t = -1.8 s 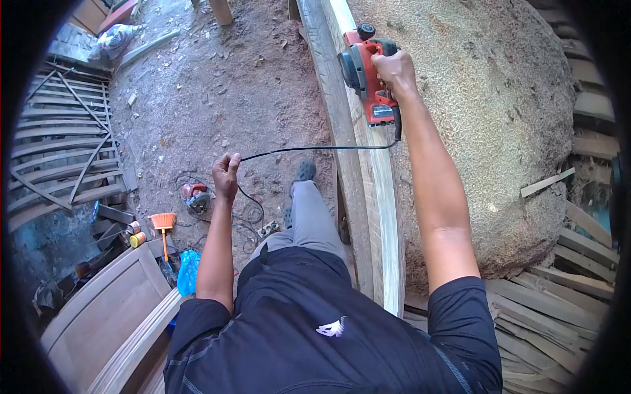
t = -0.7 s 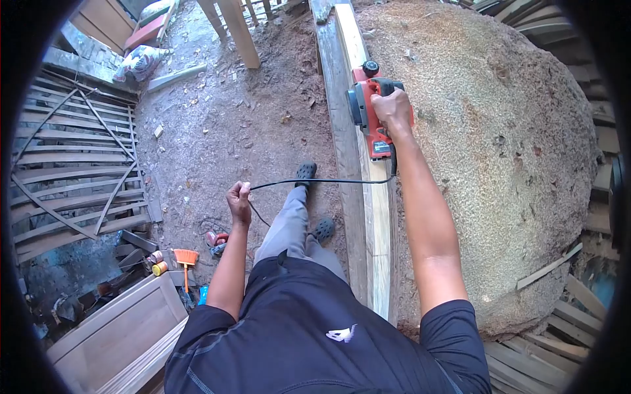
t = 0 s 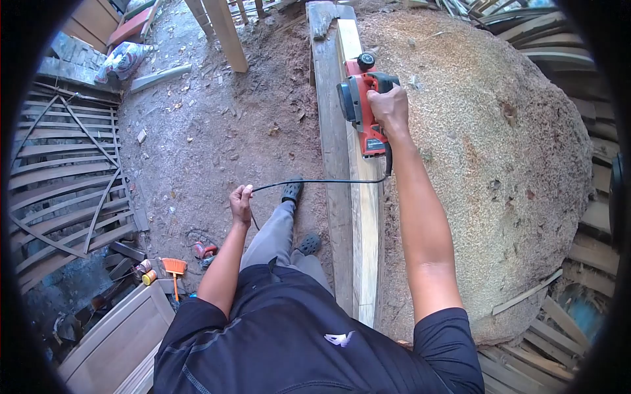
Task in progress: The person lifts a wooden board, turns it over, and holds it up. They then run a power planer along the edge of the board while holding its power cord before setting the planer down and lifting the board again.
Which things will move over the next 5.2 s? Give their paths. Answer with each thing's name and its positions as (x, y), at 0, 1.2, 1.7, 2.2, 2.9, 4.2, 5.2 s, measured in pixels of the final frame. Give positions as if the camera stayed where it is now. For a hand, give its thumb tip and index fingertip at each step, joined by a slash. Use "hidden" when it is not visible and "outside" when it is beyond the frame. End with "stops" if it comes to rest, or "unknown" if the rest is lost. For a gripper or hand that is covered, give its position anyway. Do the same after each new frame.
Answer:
red and grey electric planer: (366, 102) (352, 24) (348, 9) (408, 213) (393, 385) outside outside
long pale wooden board: (367, 207) (367, 207) (367, 207) (367, 207) (367, 207) outside outside
black power cord: (315, 181) (327, 114) (328, 94) (318, 278) (297, 344) hidden outside
left hand: (250, 186)/(248, 198) (263, 131)/(265, 141) (271, 126)/(273, 138) (245, 244)/(242, 254) (251, 349)/(249, 347) outside outside
right hand: (371, 93)/(372, 85) (356, 12)/(359, 19) outside/(353, 1) (420, 227)/(425, 221) (396, 389)/(399, 388) outside outside

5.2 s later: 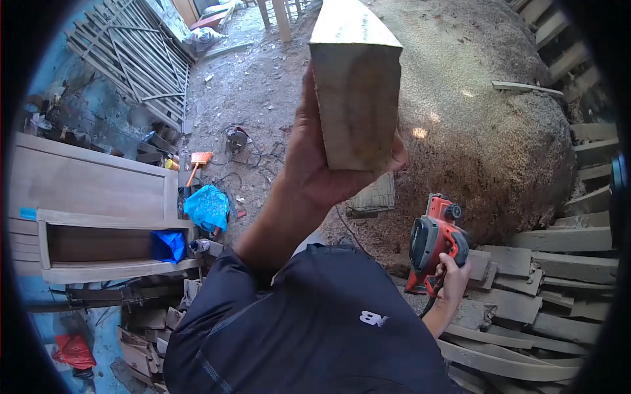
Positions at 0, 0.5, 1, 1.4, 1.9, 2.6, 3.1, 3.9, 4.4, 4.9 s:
red and grey electric planer: (435, 243) (435, 254) (432, 251) (429, 249) (423, 251) (423, 250) (426, 249) (425, 254) (411, 203) (354, 129)
long pale wooden board: (355, 79) (360, 80) (375, 78) (368, 74) (383, 71) (372, 80) (367, 67) (360, 97) (361, 103) (356, 56)
black power cord: (347, 225) (347, 225) (347, 225) (347, 225) (347, 225) (347, 225) (347, 225) (347, 225) (378, 277) (342, 245)
left hand: (315, 77)/(377, 73) (352, 74)/(396, 89) (355, 78)/(404, 91) (349, 72)/(398, 91) (315, 57)/(392, 63) (321, 60)/(387, 71) (354, 73)/(398, 87) (345, 200)/(376, 208) (359, 227)/(378, 234) (268, 173)/(258, 181)
right hand: (445, 254)/(450, 252) (441, 260)/(446, 259) (437, 258)/(442, 253) (434, 256)/(438, 251) (433, 255)/(438, 249) (431, 256)/(436, 250) (430, 256)/(433, 252) (429, 261)/(434, 254) (424, 223)/(437, 218) (363, 135)/(369, 132)

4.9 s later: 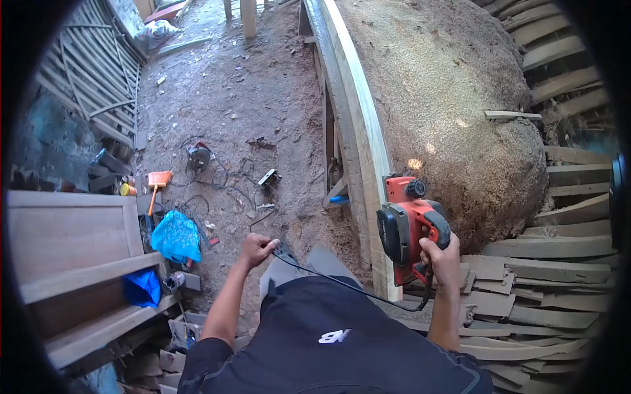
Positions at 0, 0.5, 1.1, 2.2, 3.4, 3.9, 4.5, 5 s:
red and grey electric planer: (410, 229) (383, 152) (361, 44) (336, 3) (335, 7) outside (337, 8) (378, 139)
black power cord: (345, 285) (330, 222) (321, 138) (281, 87) (312, 92) (313, 55) (307, 96) (337, 208)
left hand: (277, 242)/(265, 249) (285, 133)/(271, 139) (280, 65)/(272, 74) (256, 47)/(258, 52) (268, 50)/(266, 55) (272, 36)/(273, 40) (263, 56)/(264, 61) (320, 101)/(318, 104)
right hand: (424, 240)/(426, 234) (396, 163)/(399, 160) (366, 43)/(368, 44) outside (340, 3)/(340, 6) outside (341, 3)/(342, 6) (386, 150)/(389, 148)

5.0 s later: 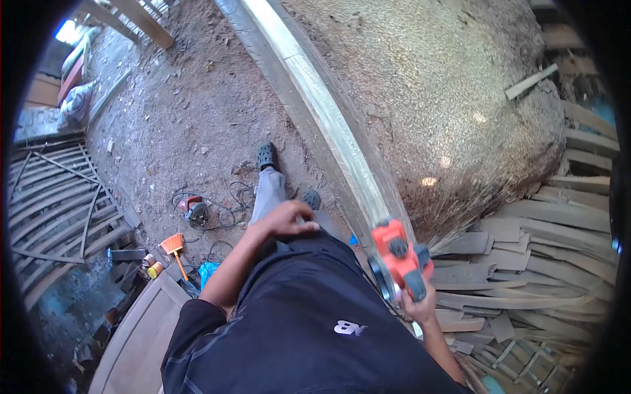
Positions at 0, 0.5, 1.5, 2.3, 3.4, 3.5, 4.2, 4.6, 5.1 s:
red and grey electric planer: (397, 264) (368, 171) outside (446, 250) (435, 376) (441, 375) (470, 340) (470, 339) (466, 335)
long pale wooden board: (330, 123) (330, 123) (330, 123) (330, 123) (330, 123) (330, 123) (401, 283) (405, 298) outside
black power cord: (363, 276) (334, 204) (243, 72) (358, 248) (381, 318) (393, 315) (369, 295) stops
left hand: (315, 228)/(313, 221) (270, 192)/(269, 193) (206, 118)/(213, 121) (295, 247)/(292, 239) (341, 336)/(344, 328) (366, 335)/(369, 323) (407, 328)/(416, 312) (403, 326)/(417, 316) outside
right hand: (406, 293)/(410, 279) (381, 190)/(383, 182) outside (458, 266)/(466, 251) (440, 386)/(447, 377) (446, 384)/(453, 376) (476, 345)/(480, 340) (476, 345)/(480, 338) (473, 338)/(475, 332)

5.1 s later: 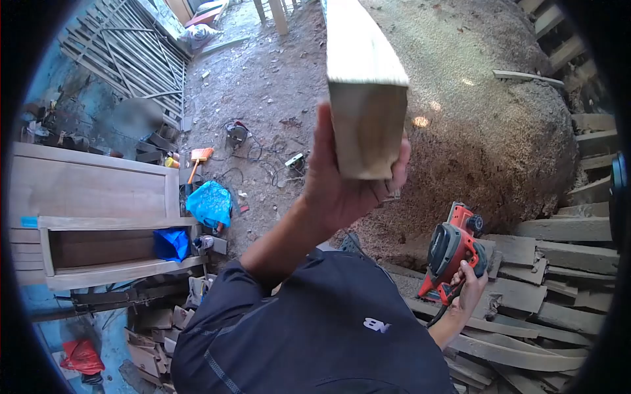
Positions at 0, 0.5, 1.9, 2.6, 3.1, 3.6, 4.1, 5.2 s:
red and grey electric planer: (453, 252) (456, 256) (446, 258) (447, 257) (443, 254) (398, 256) (384, 183) (356, 64)
long pale wooden board: (366, 89) (365, 64) (404, 42) (405, 47) (381, 135) (378, 147) (374, 122) (404, 147)
black power cord: (336, 217) (336, 217) (336, 217) (336, 217) (375, 274) (334, 220) (376, 253) (341, 137)
left hand: (314, 106)/(398, 112) (296, 66)/(417, 82) (324, 45)/(433, 66) (350, 48)/(441, 68) (372, 189)/(399, 198) (369, 197)/(393, 207) (368, 200)/(391, 210) (275, 105)/(272, 115)
right hand: (466, 262)/(470, 257) (466, 262)/(470, 257) (460, 260)/(463, 255) (458, 260)/(463, 254) (449, 265)/(454, 265) (404, 284)/(410, 278) (390, 200)/(395, 194) (363, 55)/(363, 60)

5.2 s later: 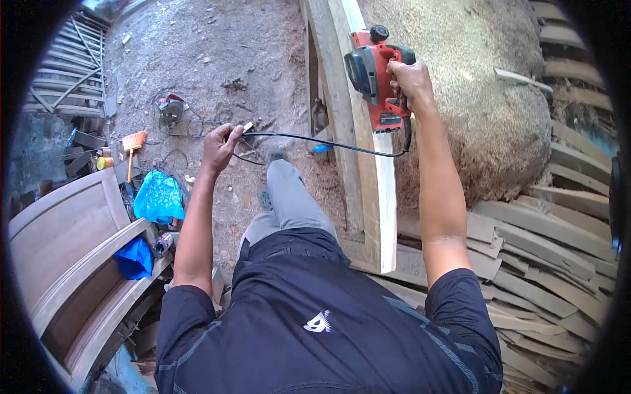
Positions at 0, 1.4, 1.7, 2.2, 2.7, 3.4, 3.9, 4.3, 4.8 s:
red and grey electric planer: (378, 77) outside outside outside outside outside outside stops
black power cord: (320, 141) (310, 31) (309, 13) (303, 3) outside outside outside outside outside
left hand: (241, 127)/(236, 138) outside outside outside outside outside outside outside outside
right hand: (390, 65)/(390, 73) outside outside outside outside outside stops

